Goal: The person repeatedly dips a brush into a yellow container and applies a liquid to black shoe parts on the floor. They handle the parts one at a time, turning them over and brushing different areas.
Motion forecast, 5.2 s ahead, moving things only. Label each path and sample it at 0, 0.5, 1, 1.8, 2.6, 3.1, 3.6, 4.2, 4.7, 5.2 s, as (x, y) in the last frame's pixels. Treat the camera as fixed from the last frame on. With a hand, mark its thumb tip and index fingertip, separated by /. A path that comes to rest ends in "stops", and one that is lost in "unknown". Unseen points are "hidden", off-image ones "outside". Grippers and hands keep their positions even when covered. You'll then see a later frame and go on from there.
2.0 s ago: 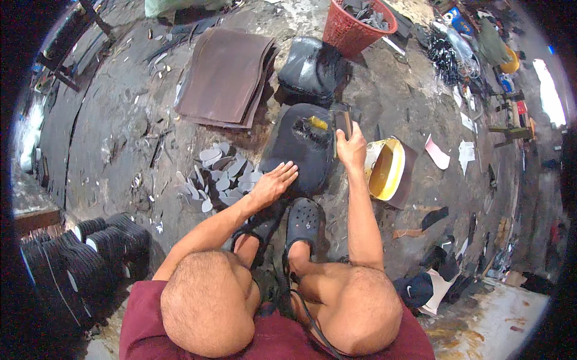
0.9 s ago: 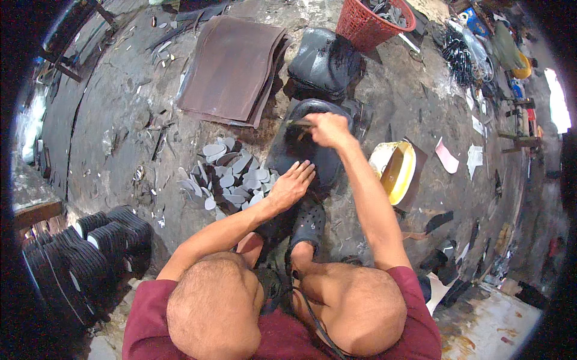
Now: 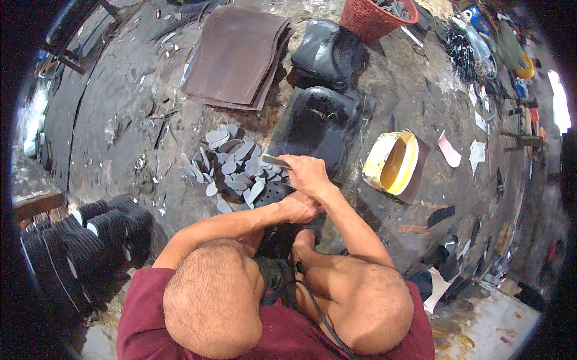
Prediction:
flat dark glue spreader: (276, 162) (344, 101) (318, 110) (343, 110) (341, 132) (292, 139) (334, 89) (302, 156) (307, 170) (395, 144)
black rubber sheet: (313, 130) (313, 130) (313, 130) (313, 130) (313, 130) (313, 130) (313, 130) (322, 126) (320, 127) (335, 127)
left hand: (316, 212)/(327, 204) (311, 179)/(321, 165) (304, 182)/(316, 167) (304, 172)/(324, 150) (291, 178)/(303, 163) (296, 196)/(311, 173) (279, 153)/(276, 137) (274, 162)/(275, 146) (271, 159)/(273, 146) (324, 152)/(313, 141)
right hand: (290, 168)/(286, 156) (360, 112)/(349, 95) (332, 115)/(317, 114) (350, 121)/(349, 108) (345, 145)/(349, 127) (304, 154)/(288, 146) (345, 97)/(339, 85) (316, 168)/(306, 154) (310, 185)/(301, 171) (391, 149)/(398, 141)

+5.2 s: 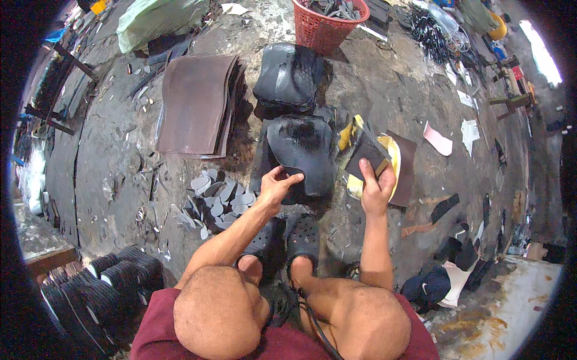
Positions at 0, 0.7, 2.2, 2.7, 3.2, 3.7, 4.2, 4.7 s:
flat dark glue spreader: (366, 155) (384, 156) (316, 130) (249, 192) (264, 158) (258, 175) (336, 103) (299, 118)
black rubber sheet: (301, 153) (288, 65) (289, 75) stops
left hand: (302, 177)/(291, 168) (273, 74)/(269, 65) (278, 206)/(291, 188) (280, 207)/(292, 188) (289, 204)/(297, 188) (306, 227)/(316, 214) (299, 198)/(312, 179) (290, 201)/(301, 185)
right hand: (362, 161)/(368, 150) (385, 162)/(391, 156) (314, 136)/(323, 125) (263, 186)/(245, 187) (280, 159)/(271, 154) (274, 180)/(266, 173) (338, 118)/(340, 98) (316, 123)/(302, 115)

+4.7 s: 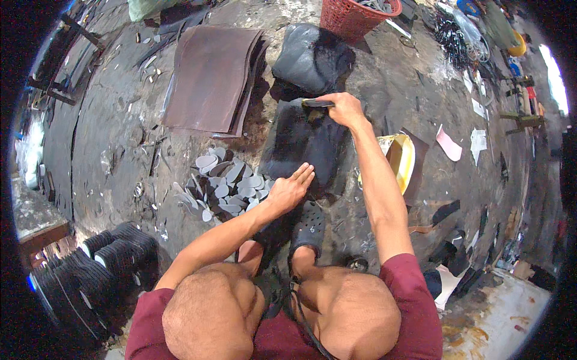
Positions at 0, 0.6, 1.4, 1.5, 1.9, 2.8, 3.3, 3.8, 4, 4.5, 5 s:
flat dark glue spreader: (317, 103) (335, 131) (308, 185) (308, 186) (297, 132) (292, 182) (393, 150) (414, 162) (417, 167) (427, 165) (394, 160)
black rubber sheet: (304, 144) (304, 144) (306, 144) (306, 146) (305, 139) (305, 139) (315, 137) (312, 53) (310, 57) stops
left hand: (299, 188)/(311, 172) (293, 182)/(309, 163) (269, 169)/(274, 157) (268, 170)/(274, 158) (284, 194)/(303, 166) (262, 169)/(267, 156) (307, 148)/(297, 140) (299, 55)/(296, 50) (296, 56)/(296, 56) (293, 147)/(276, 119) (279, 184)/(276, 143)
right hand: (334, 111)/(320, 101) (341, 144)/(341, 128) (323, 193)/(311, 181) (322, 192)/(311, 181) (310, 141)/(303, 129) (300, 195)/(288, 185) (389, 157)/(392, 148) (418, 171)/(420, 170) (420, 177)/(425, 171) (428, 172)/(433, 169) (392, 167)/(404, 159)

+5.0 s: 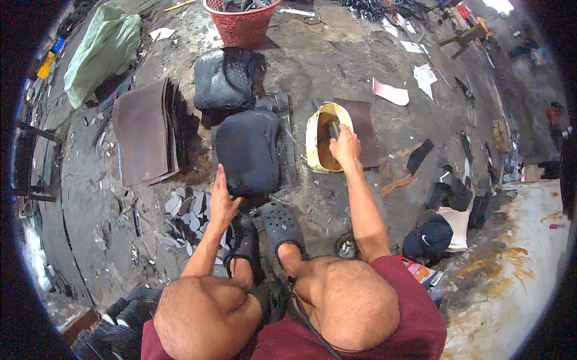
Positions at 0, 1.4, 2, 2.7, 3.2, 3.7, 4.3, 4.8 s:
flat dark glue spreader: (334, 131) (237, 113) (228, 116) (226, 138) (216, 192) (236, 123) (227, 143) (252, 130)
left hand: (239, 200)/(217, 165) (252, 203)/(254, 185) (249, 193)/(255, 173) (256, 191)/(260, 173) (281, 210)/(285, 197) (267, 198)/(269, 179) (265, 202)/(268, 184) (263, 201)/(267, 182)
right hand: (334, 138)/(343, 125) (242, 122)/(239, 110) (238, 120)/(228, 114) (240, 142)/(231, 137) (233, 189)/(222, 180) (254, 127)/(239, 120) (241, 139)/(231, 147) (269, 127)/(254, 133)

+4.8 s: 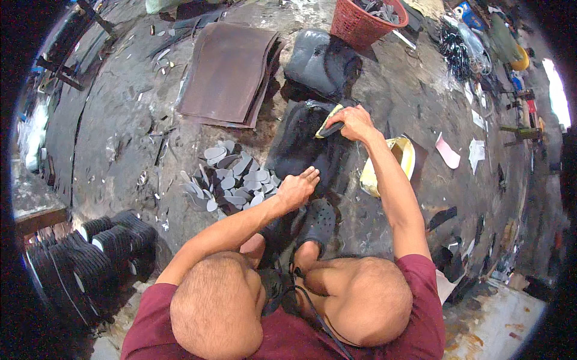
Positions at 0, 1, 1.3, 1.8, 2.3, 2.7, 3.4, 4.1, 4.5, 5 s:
flat dark glue spreader: (329, 124) (330, 101) (319, 129) (302, 173) (306, 177) (308, 180) (344, 153) (352, 131) (338, 161) (304, 108)
black rubber sheet: (307, 148) (307, 148) (307, 148) (314, 139) (311, 137) (324, 136) (315, 57) (322, 64) stops
left hand: (305, 192)/(317, 177) (307, 182)/(321, 163) (294, 178)/(304, 164) (267, 167)/(268, 152) (299, 154)/(282, 140) (308, 136)/(303, 115) (301, 67)/(286, 54) (298, 165)/(290, 137) (289, 184)/(301, 173) (289, 189)/(302, 176)
right hand: (345, 129)/(329, 127) (338, 114)/(333, 103) (332, 136)/(320, 128) (315, 183)/(303, 172) (311, 193)/(302, 184) (316, 196)/(305, 184) (345, 164)/(348, 148) (346, 134)/(356, 124) (334, 166)/(351, 157) (315, 113)/(309, 102)

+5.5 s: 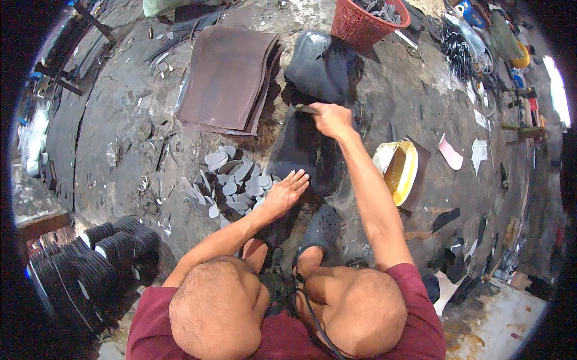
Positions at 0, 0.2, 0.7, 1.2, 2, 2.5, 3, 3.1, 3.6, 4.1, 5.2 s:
flat dark glue spreader: (307, 110) (263, 173) (290, 141) (298, 133) (368, 100) (367, 106) (303, 125) (309, 125) (337, 145) (328, 113) (314, 179)
black rubber sheet: (307, 151) (307, 151) (307, 151) (307, 151) (307, 151) (310, 146) (310, 154) (310, 154) (310, 154) (317, 141) (333, 140)
left hand: (295, 195)/(305, 181) (289, 197)/(302, 181) (300, 197)/(310, 175) (309, 199)/(315, 174) (309, 194)/(322, 178) (308, 189)/(311, 182) (301, 203)/(310, 191) (300, 202)/(309, 190) (302, 197)/(310, 186) (298, 182)/(307, 171) (307, 156)/(295, 142)
right hand: (315, 118)/(310, 110) (284, 161)/(266, 158) (303, 144)/(296, 136) (308, 143)/(305, 137) (367, 120)/(372, 104) (366, 118)/(368, 100) (317, 123)/(305, 123) (320, 128)/(307, 130) (353, 147)/(340, 138) (338, 125)/(331, 113) (319, 192)/(307, 185)

